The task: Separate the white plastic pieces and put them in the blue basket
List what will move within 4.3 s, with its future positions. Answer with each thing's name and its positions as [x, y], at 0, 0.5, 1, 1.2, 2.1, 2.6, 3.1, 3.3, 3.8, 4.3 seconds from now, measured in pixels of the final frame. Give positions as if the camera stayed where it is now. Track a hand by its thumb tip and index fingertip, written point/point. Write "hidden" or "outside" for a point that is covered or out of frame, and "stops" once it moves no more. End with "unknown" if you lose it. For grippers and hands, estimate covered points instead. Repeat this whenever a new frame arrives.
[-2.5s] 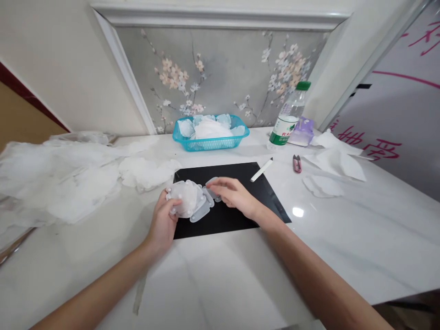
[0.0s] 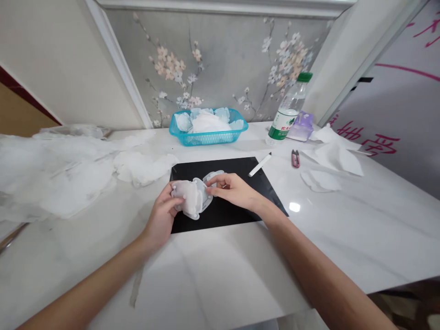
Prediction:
stack of white plastic pieces: [189, 197] [195, 194] [195, 198] [194, 197] [199, 198] [195, 192] [198, 190] [201, 187] [202, 186] [209, 180]
left hand: [185, 198]/[184, 188] [189, 196]/[186, 191] [188, 197]/[185, 192] [188, 196]/[186, 191] [191, 195]/[187, 197] [184, 189]/[182, 191] [190, 194]/[185, 182] [189, 195]/[187, 187] [183, 193]/[186, 189] [183, 191]/[183, 187]
right hand: [206, 190]/[205, 189] [214, 174]/[214, 178] [230, 161]/[232, 173] [213, 178]/[215, 186] [227, 165]/[232, 174] [204, 193]/[205, 187] [209, 188]/[213, 187] [211, 182]/[215, 184] [212, 180]/[216, 182] [212, 184]/[221, 172]

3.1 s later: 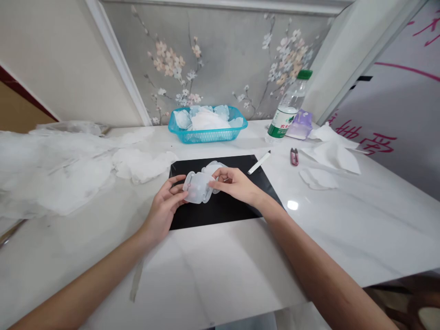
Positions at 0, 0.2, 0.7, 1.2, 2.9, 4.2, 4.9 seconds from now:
stack of white plastic pieces: [197, 187] [200, 185] [202, 184] [208, 177] [206, 121] stops
bunch of white plastic pieces: [140, 163] [140, 163] [140, 163] [140, 163] hidden [127, 170] [134, 174]
right hand: [208, 184]/[212, 184] [210, 179]/[214, 181] [211, 177]/[215, 179] [211, 181]/[220, 170] [204, 179]/[206, 160] [206, 184]/[206, 179] [206, 183]/[206, 181]

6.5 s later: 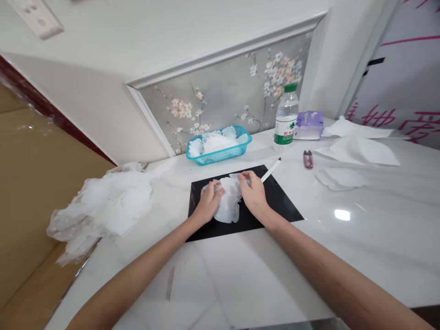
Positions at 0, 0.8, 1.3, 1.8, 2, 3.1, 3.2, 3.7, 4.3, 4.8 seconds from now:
white plastic sheet with cutouts: [125, 204] [122, 197] [127, 194] [178, 191] [184, 189] [180, 193] [181, 192] [179, 190] [180, 193] [167, 165]
left hand: [216, 188]/[217, 184] [141, 205]/[130, 197] [137, 199]/[133, 193] [205, 200]/[204, 188] [208, 208]/[213, 196] [212, 191]/[208, 188] [206, 181]/[203, 185] [224, 168]/[226, 170] [204, 195]/[216, 181] [141, 152]/[140, 144]
right hand: [240, 175]/[239, 178] [240, 178]/[241, 182] [241, 180]/[240, 182] [240, 182]/[240, 183] [240, 182]/[241, 183] [243, 172]/[242, 182] [242, 172]/[242, 182] [250, 166]/[245, 174] [244, 180]/[243, 181] [246, 180]/[244, 182]

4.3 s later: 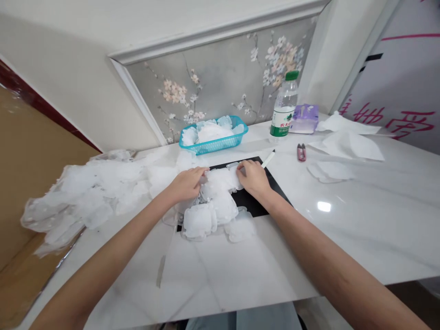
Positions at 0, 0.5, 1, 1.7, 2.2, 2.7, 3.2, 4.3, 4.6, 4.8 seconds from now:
white plastic sheet with cutouts: [172, 182] [158, 151] [46, 174] [138, 175] [134, 182] stops
small stack of translucent plastic pieces: [199, 221] [199, 221] [199, 221] [199, 221] [199, 221] [199, 221] [189, 216] [197, 212] [197, 219] [197, 214]
left hand: [197, 185]/[210, 171] [128, 136]/[126, 126] [77, 137]/[61, 133] [140, 164]/[140, 157] [179, 192]/[171, 179] [171, 205]/[174, 196] [182, 213]/[178, 200] [199, 227]/[204, 205] [195, 232]/[200, 207] [188, 227]/[201, 208]

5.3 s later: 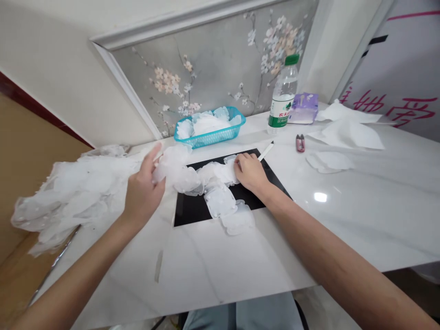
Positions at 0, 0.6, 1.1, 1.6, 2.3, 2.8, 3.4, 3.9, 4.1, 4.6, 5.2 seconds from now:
bunch of white plastic pieces: [215, 176] [215, 176] [215, 176] [214, 182] [215, 182] [215, 182] [215, 182] [215, 182] [215, 182] [221, 182] [217, 186]
small stack of translucent plastic pieces: [172, 165] [210, 175] hidden hidden hidden hidden hidden hidden hidden hidden hidden
translucent white plastic piece: [238, 219] [241, 220] [238, 203] [222, 186] hidden hidden hidden hidden hidden hidden hidden
left hand: [167, 173]/[161, 149] [240, 238]/[243, 200] [226, 206]/[243, 195] [227, 194]/[228, 174] [180, 149]/[177, 150] [196, 151]/[196, 146] [182, 175]/[178, 166] [185, 185]/[176, 175] [178, 177]/[171, 171] [226, 181]/[222, 164] [165, 173]/[152, 165]
right hand: [238, 163]/[236, 164] [239, 164]/[236, 164] [238, 163]/[236, 164] [238, 164]/[236, 165] [237, 163]/[234, 164] [238, 160]/[235, 164] [254, 148]/[247, 157] stops

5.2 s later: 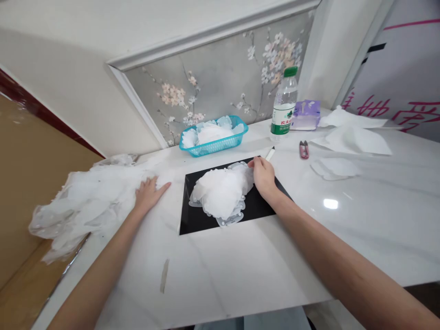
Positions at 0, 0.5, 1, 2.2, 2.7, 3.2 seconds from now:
left hand: [171, 181]/[159, 173] [154, 184]/[151, 187] [207, 159]/[210, 151] [144, 190]/[143, 196] [175, 174]/[169, 178] [215, 148]/[216, 148]

